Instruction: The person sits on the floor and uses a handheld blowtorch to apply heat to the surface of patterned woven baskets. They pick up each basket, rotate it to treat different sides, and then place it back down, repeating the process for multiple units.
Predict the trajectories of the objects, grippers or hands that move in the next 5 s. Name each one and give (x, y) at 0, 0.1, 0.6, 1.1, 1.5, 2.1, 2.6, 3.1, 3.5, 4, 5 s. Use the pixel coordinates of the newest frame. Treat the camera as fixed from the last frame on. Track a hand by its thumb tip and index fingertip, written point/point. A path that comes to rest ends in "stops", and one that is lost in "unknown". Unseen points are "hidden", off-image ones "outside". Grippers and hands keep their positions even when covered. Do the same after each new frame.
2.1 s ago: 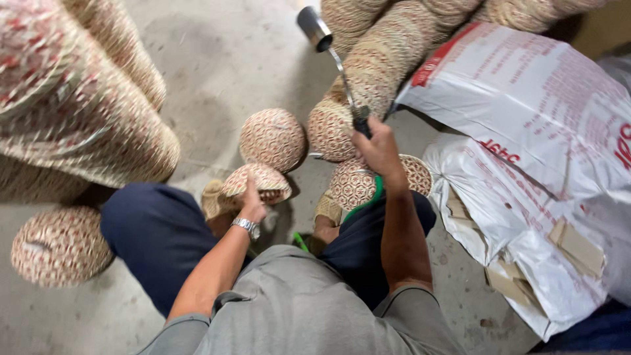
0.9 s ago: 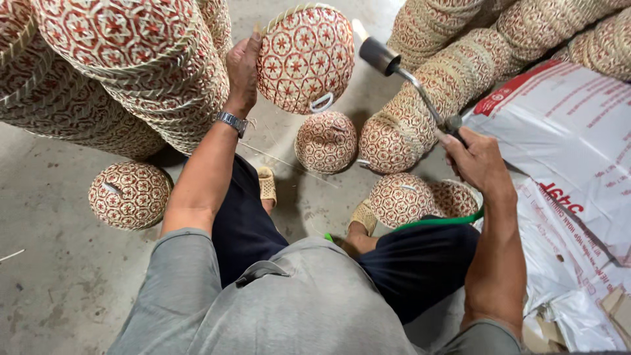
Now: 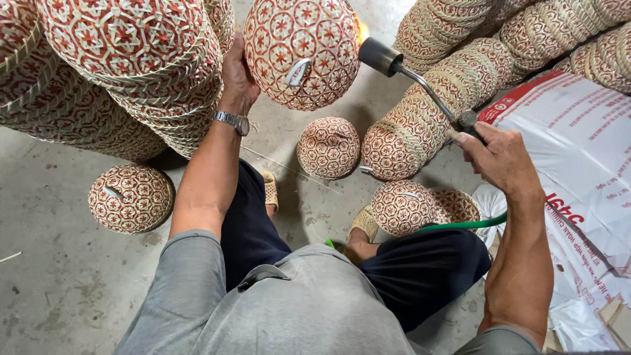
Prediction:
handheld gas blowtorch: (424, 86) (419, 90) (410, 97) (385, 111) (386, 122) (418, 93) (417, 87) (384, 100) (392, 97) (362, 107) (405, 94)
red-patterned woven dome basket with loop handle: (302, 51) (302, 52) (303, 51) (298, 50) (298, 51) (311, 48) (321, 63) (320, 61) (313, 61) (299, 61) (299, 58)
left hand: (235, 33)/(261, 27) (237, 33)/(262, 28) (241, 42)/(268, 36) (241, 48)/(265, 39) (244, 48)/(263, 43) (262, 36)/(276, 49) (291, 51)/(290, 74) (296, 60)/(309, 61) (284, 58)/(297, 54) (274, 57)/(279, 54) (256, 48)/(267, 45)
right hand: (457, 135)/(460, 143) (453, 141)/(456, 145) (442, 144)/(448, 153) (417, 155)/(416, 152) (414, 158)/(414, 159) (441, 140)/(447, 159) (439, 130)/(443, 150) (415, 138)/(424, 155) (412, 134)/(425, 148) (395, 147)/(400, 151) (427, 135)/(434, 156)

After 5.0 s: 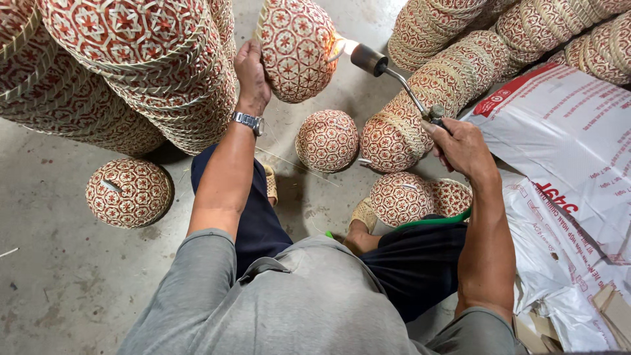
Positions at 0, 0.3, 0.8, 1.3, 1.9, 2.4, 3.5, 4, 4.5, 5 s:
handheld gas blowtorch: (403, 84) (384, 101) (419, 88) (395, 86) (410, 84) (380, 64) (425, 63) (373, 87) (377, 83) (408, 105)
red-patterned woven dome basket with loop handle: (297, 49) (298, 44) (315, 61) (321, 78) (309, 58) (334, 75) (367, 129) (339, 87) (337, 77) (329, 56)
left hand: (254, 39)/(265, 36) (245, 40)/(258, 29) (265, 38)/(275, 41) (314, 62)/(320, 51) (321, 107)/(326, 103) (338, 131)/(340, 122) (324, 111)/(332, 98) (302, 91)/(298, 73) (302, 88)/(294, 69) (294, 79)/(284, 58)
right hand: (425, 125)/(433, 146) (417, 139)/(421, 156) (447, 126)/(452, 145) (428, 122)/(436, 143) (433, 122)/(445, 140) (394, 102)/(409, 109) (414, 118)/(423, 126) (390, 134)/(405, 139) (391, 129)/(405, 137) (414, 147)/(426, 160)

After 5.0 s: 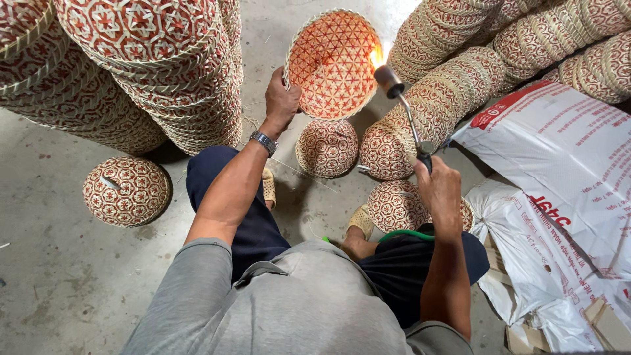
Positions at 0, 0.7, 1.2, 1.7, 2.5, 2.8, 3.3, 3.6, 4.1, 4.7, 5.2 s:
handheld gas blowtorch: (408, 116) (437, 74) (438, 86) (404, 91) (386, 85) (394, 87) (363, 89) (370, 100) (360, 108) (354, 113) (372, 125)
red-patterned woven dome basket with loop handle: (333, 65) (366, 82) (371, 131) (356, 104) (332, 78) (329, 72) (337, 70) (335, 59) (330, 53) (326, 50) (316, 52)
left hand: (297, 86)/(289, 65) (325, 116)/(323, 97) (335, 120)/(322, 117) (319, 110)/(319, 102) (301, 93)/(285, 72) (299, 89)/(286, 68) (305, 90)/(296, 74) (303, 81)/(292, 64) (297, 79)/(278, 60) (294, 71)/(273, 51) (283, 69)/(264, 54)
right hand: (413, 157)/(425, 171) (404, 125)/(409, 134) (421, 139)/(424, 143) (418, 144)/(413, 143) (397, 127)/(403, 136) (405, 132)/(412, 141) (373, 128)/(383, 135) (380, 135)/(390, 144) (374, 143)/(385, 150) (373, 151)/(381, 154) (391, 165)/(397, 166)

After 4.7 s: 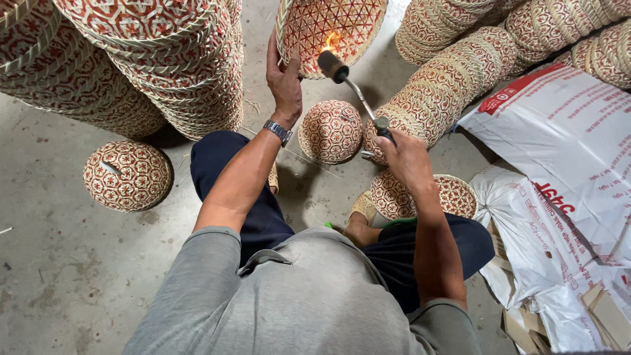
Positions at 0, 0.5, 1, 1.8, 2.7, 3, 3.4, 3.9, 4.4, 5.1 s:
handheld gas blowtorch: (359, 97) (378, 110) (396, 101) (418, 89) (445, 75) (406, 97) (445, 84) (441, 120) (440, 114) (434, 111)
red-patterned woven dome basket with loop handle: (330, 30) (320, 31) (315, 34) (321, 53) (264, 20) (283, 15) (234, 30) (24, 211) (107, 168) (100, 173)
left hand: (297, 52)/(275, 30) (285, 50)/(265, 34) (279, 42)/(264, 36) (286, 42)/(284, 55) (247, 53)/(272, 71) (233, 36)/(282, 67) (185, 54)/(250, 71) (24, 240)/(77, 209) (95, 203)/(132, 185) (98, 179)/(57, 203)
right hand: (378, 137)/(386, 141) (396, 152)/(402, 153) (411, 140)/(418, 147) (434, 126)/(439, 149) (449, 123)/(441, 135) (433, 150)/(425, 158) (452, 134)/(445, 145) (443, 125)/(442, 137) (443, 121)/(437, 127) (434, 108)/(424, 117)

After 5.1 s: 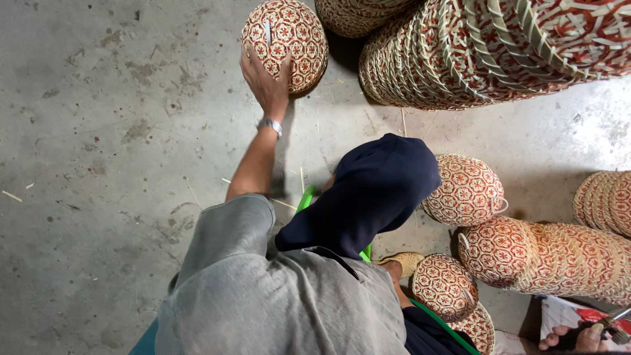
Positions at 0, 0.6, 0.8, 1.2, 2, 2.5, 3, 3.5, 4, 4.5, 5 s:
handheld gas blowtorch: (603, 325) (603, 325) outside outside outside outside outside outside outside outside outside
red-patterned woven dome basket with loop handle: (284, 44) (283, 38) (291, 38) (305, 56) stops
red-patterned woven dome basket with loop handle: (465, 189) (465, 189) (465, 189) (465, 189) (464, 189) (553, 218) (536, 199) (567, 123) (558, 132) (559, 140) (556, 134)
left hand: (289, 58)/(246, 46) (286, 30)/(281, 22) (307, 45)/(296, 24) (554, 265)/(579, 242) (497, 215)/(509, 212) (609, 194)/(588, 192) (573, 177)/(563, 186) (616, 104)/(601, 115) (585, 118)/(574, 129) (597, 122)/(590, 133) (595, 117)/(598, 125)
right hand: (608, 325)/(584, 314) (593, 330)/(574, 331) (611, 344)/(591, 345) outside outside outside (608, 324)/(614, 335) (554, 315)/(560, 329) outside outside outside

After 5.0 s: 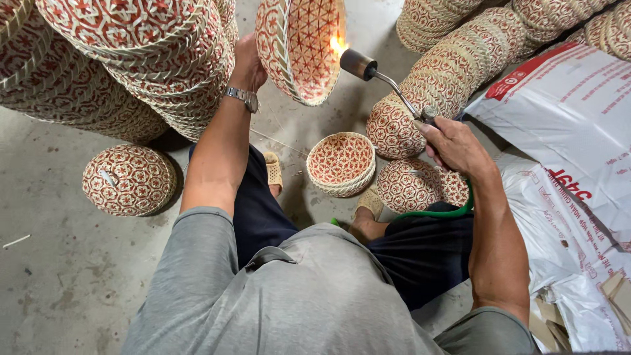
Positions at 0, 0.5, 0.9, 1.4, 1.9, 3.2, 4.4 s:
handheld gas blowtorch: (394, 88) (389, 99) (386, 103) (395, 94) (405, 86) (379, 80) (452, 63)
red-patterned woven dome basket with loop handle: (301, 47) (295, 47) (294, 45) (297, 46) (305, 53) (321, 59) (380, 120)
left hand: (266, 28)/(274, 29) (255, 28)/(257, 29) (255, 31)/(260, 34) (250, 32)/(259, 43) (263, 36)/(270, 51) (290, 55)/(297, 58) (334, 74)/(335, 80)
right hand: (420, 125)/(431, 145) (423, 137)/(432, 159) (428, 143)/(429, 161) (434, 139)/(437, 159) (445, 133)/(445, 152) (410, 126)/(409, 131) (431, 114)/(446, 119)

